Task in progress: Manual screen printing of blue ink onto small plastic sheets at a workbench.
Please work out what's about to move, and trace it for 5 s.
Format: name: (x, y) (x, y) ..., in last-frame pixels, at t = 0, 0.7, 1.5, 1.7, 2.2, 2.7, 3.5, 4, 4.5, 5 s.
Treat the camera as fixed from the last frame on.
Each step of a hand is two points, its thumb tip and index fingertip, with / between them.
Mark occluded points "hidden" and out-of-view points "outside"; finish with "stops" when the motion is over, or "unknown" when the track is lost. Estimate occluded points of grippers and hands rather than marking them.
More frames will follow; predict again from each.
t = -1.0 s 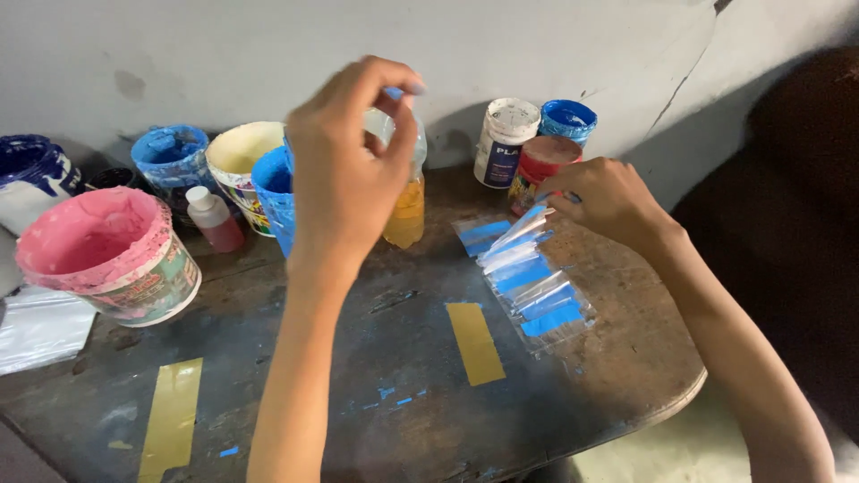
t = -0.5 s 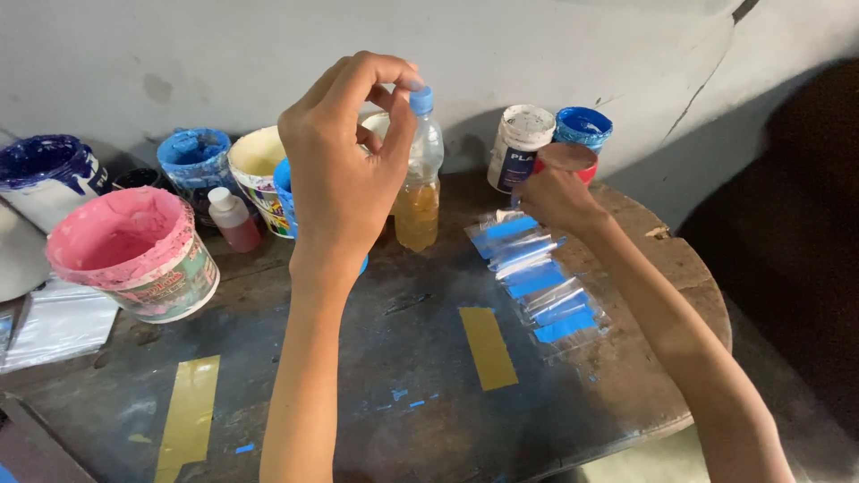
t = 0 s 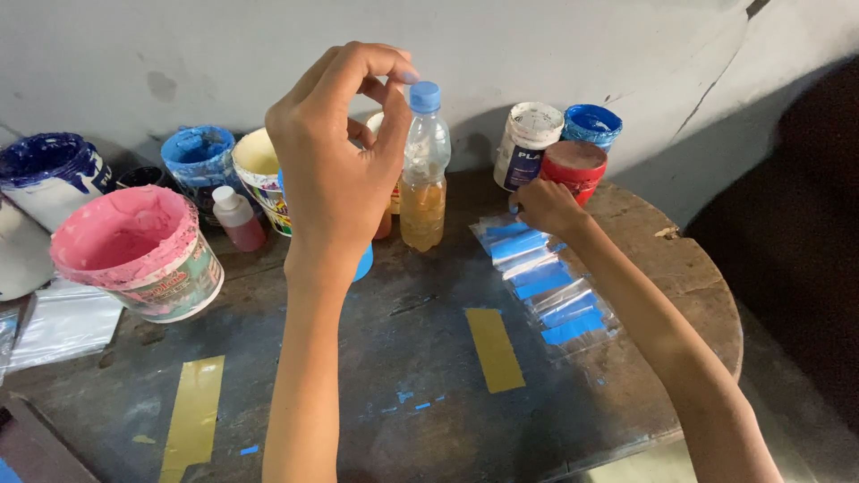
blue-printed plastic sheet: (542, 279) (539, 275) (519, 255) (519, 254) (523, 279) stops
clear plastic sheet: hidden hidden hidden hidden hidden hidden (37, 334) outside outside (26, 318)
left hand: (383, 90)/(407, 87) (351, 86)/(379, 80) (346, 80)/(371, 74) (345, 80)/(369, 73) (303, 66)/(327, 46) (298, 208)/(311, 201) (43, 345)/(60, 349) outside outside outside
right hand: (521, 216)/(511, 206) (519, 194)/(506, 187) (506, 182)/(508, 189) (502, 189)/(510, 191) (515, 211)/(531, 208) (473, 306)/(462, 288) (476, 295)/(472, 293) (483, 292)/(476, 282) (478, 297)/(472, 288) (432, 327)/(427, 323)

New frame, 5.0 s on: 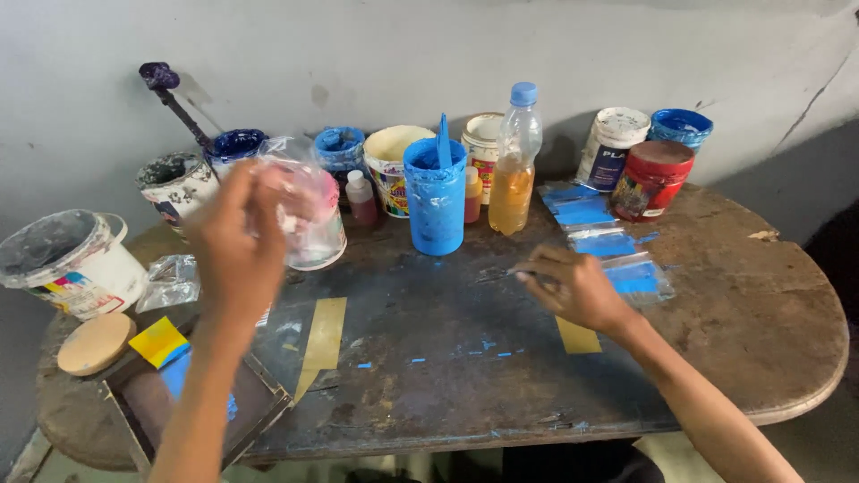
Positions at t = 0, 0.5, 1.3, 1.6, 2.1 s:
clear plastic sheet: (298, 201) (462, 298) (452, 302) (436, 320) (433, 326)
left hand: (272, 177)/(280, 186) (430, 261)/(435, 189) (365, 292)/(352, 268) (346, 313)/(340, 288) (341, 316)/(328, 297)
right hand: (521, 278)/(517, 275) (486, 308)/(451, 253) (515, 293)/(506, 287) (515, 312)/(499, 290) (528, 308)/(519, 284)

